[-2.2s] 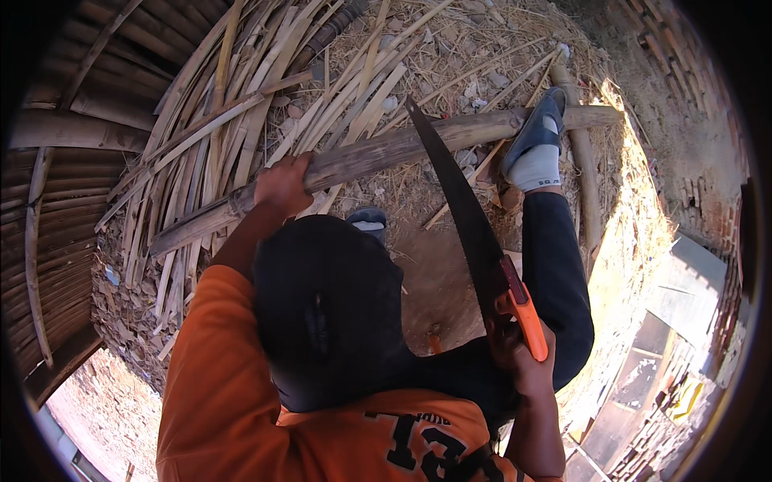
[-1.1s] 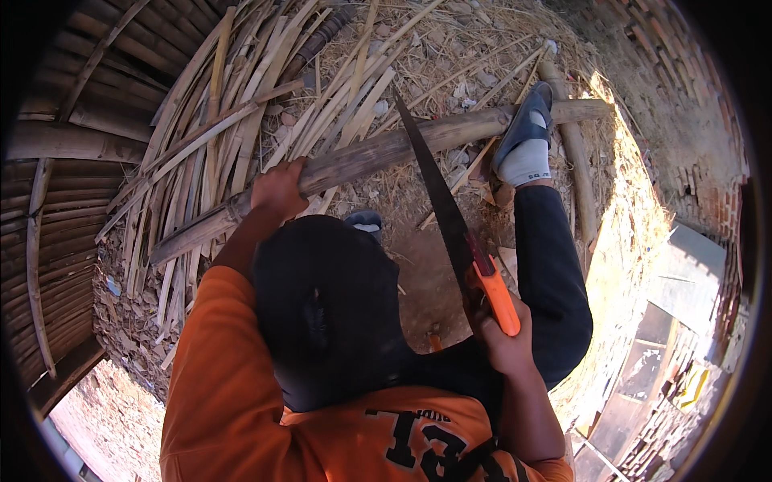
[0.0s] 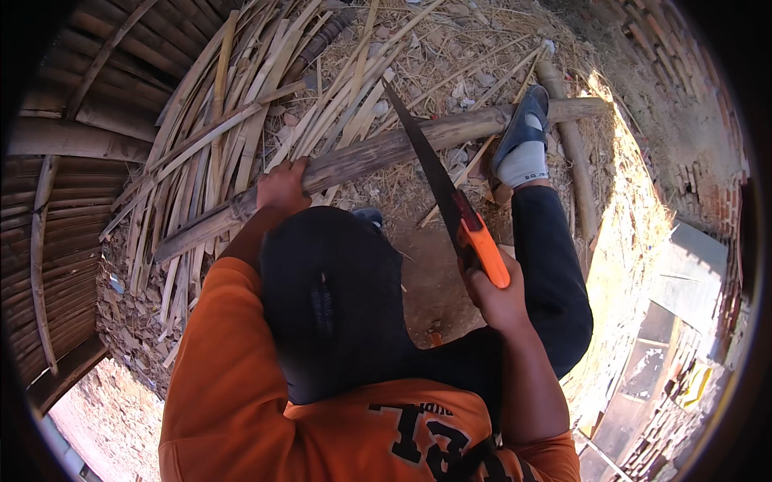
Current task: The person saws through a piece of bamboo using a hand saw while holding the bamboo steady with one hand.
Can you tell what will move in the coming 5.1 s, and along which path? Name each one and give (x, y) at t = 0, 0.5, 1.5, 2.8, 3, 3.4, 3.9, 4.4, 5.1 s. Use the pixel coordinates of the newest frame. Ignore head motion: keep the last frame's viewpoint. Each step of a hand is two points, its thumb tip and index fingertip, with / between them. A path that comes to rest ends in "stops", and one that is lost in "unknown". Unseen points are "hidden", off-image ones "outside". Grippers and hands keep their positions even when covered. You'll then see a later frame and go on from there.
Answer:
hand saw with orange handle: (448, 195) (469, 247) (463, 214) (448, 198) (446, 192) (463, 217) (475, 227) (484, 246) (466, 238)
left hand: (303, 199)/(304, 163) (301, 201)/(303, 164) (306, 203)/(307, 165) (314, 202)/(311, 164) stops
right hand: (471, 280)/(468, 268) (512, 340)/(502, 321) (490, 301)/(489, 282) (480, 274)/(479, 264) (474, 267)/(474, 256) (492, 303)/(492, 286) (515, 317)/(514, 306) (523, 350)/(525, 334) (495, 335)/(496, 312)

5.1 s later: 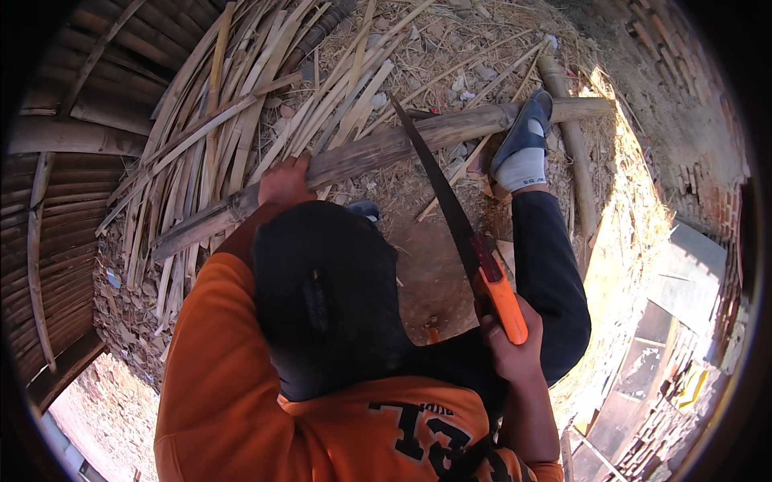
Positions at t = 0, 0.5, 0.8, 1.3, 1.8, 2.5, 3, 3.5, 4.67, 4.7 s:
hand saw with orange handle: (463, 234) (446, 208) (467, 246) (457, 250) (479, 246) (460, 213) (453, 207) (469, 190) (464, 209) (463, 209)
right hand: (492, 334)/(493, 310) (468, 295)/(467, 281) (495, 339)/(490, 317) (483, 348)/(481, 325) (508, 347)/(504, 328) (503, 300)/(505, 294) (496, 290)/(499, 274) (532, 240)/(525, 229) (497, 310)/(502, 299) (496, 310)/(502, 300)

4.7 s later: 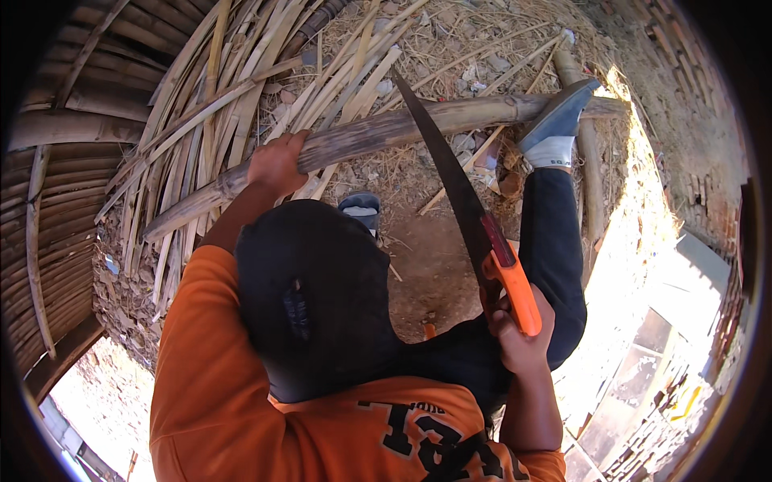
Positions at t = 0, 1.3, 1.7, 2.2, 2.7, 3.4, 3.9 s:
hand saw with orange handle: (467, 207) (455, 191) (456, 190) (448, 176) (457, 184) (437, 159) (430, 145)
right hand: (495, 318)/(501, 307) (486, 298)/(482, 275) (490, 293)/(484, 268) (474, 275)/(468, 249) (483, 288)/(478, 262) (460, 254)/(456, 235) (448, 238)/(446, 216)

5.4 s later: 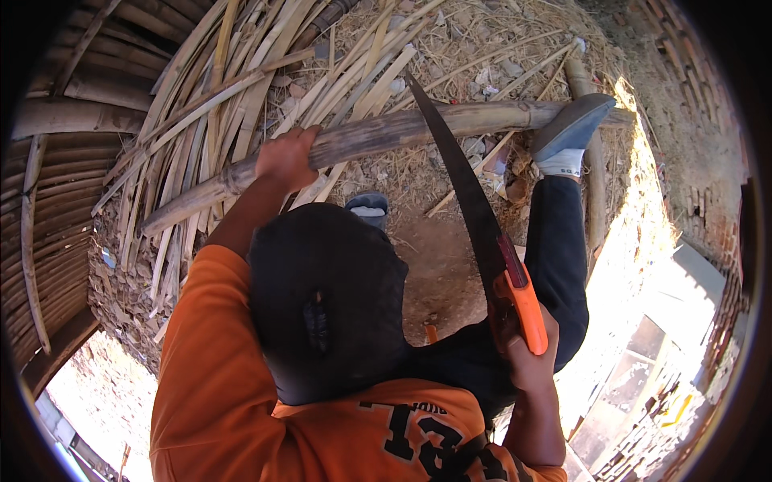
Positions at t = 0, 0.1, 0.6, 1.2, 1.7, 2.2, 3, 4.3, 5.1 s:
hand saw with orange handle: (482, 219) (462, 193) (475, 193) (457, 167) (457, 184) (475, 222) (463, 203) (453, 163) (469, 208)
left hand: (305, 172)/(310, 129) (307, 172)/(313, 130) (321, 171)/(328, 130) (310, 173)/(315, 131) stops
right hand: (502, 324)/(499, 303) (484, 296)/(481, 274) (514, 294)/(509, 285) (478, 268)/(474, 255) (478, 284)/(474, 266) (486, 324)/(483, 302) (478, 302)/(478, 275) (469, 262)/(466, 249) (484, 313)/(482, 295)

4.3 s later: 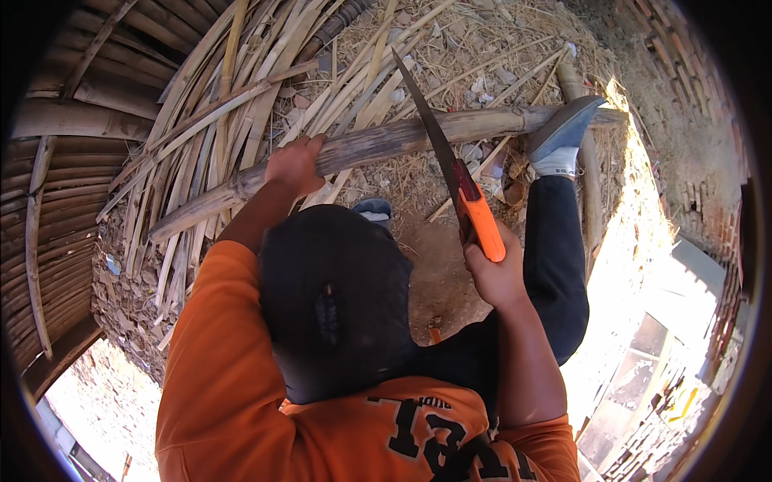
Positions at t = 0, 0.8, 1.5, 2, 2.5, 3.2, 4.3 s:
hand saw with orange handle: (450, 166) (467, 207) (471, 220) (482, 233) (476, 213) (500, 198) (462, 196)
right hand: (469, 259)/(466, 247) (486, 307)/(483, 290) (491, 311)/(485, 294) (506, 333)/(500, 314) (495, 306)/(492, 293) (517, 299)/(525, 292) (487, 289)/(486, 272)

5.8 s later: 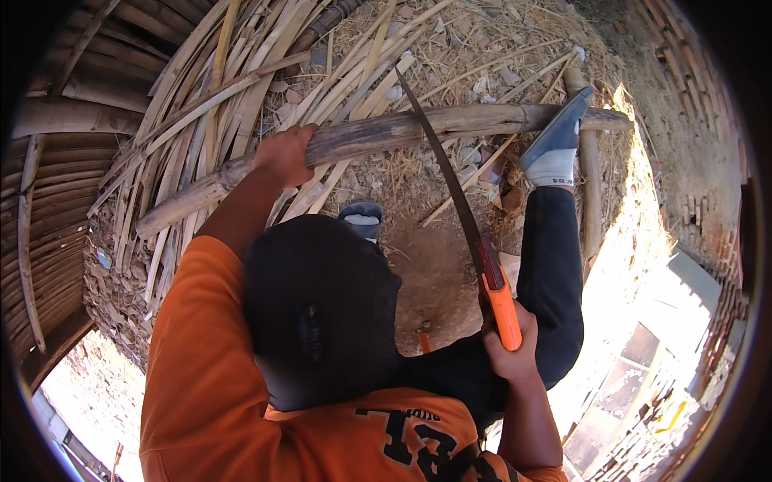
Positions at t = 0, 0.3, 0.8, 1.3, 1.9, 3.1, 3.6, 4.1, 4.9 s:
hand saw with orange handle: (468, 221) (451, 188) (465, 212) (468, 224) (493, 203) (467, 204) (476, 219) (482, 239) (460, 159)
right hand: (481, 316)/(475, 294) (471, 290)/(473, 278) (479, 311)/(476, 288) (484, 333)/(478, 304) (513, 321)/(513, 314) (494, 310)/(493, 296) (501, 329)/(499, 311) (507, 352)/(505, 335) (484, 249)/(487, 246)

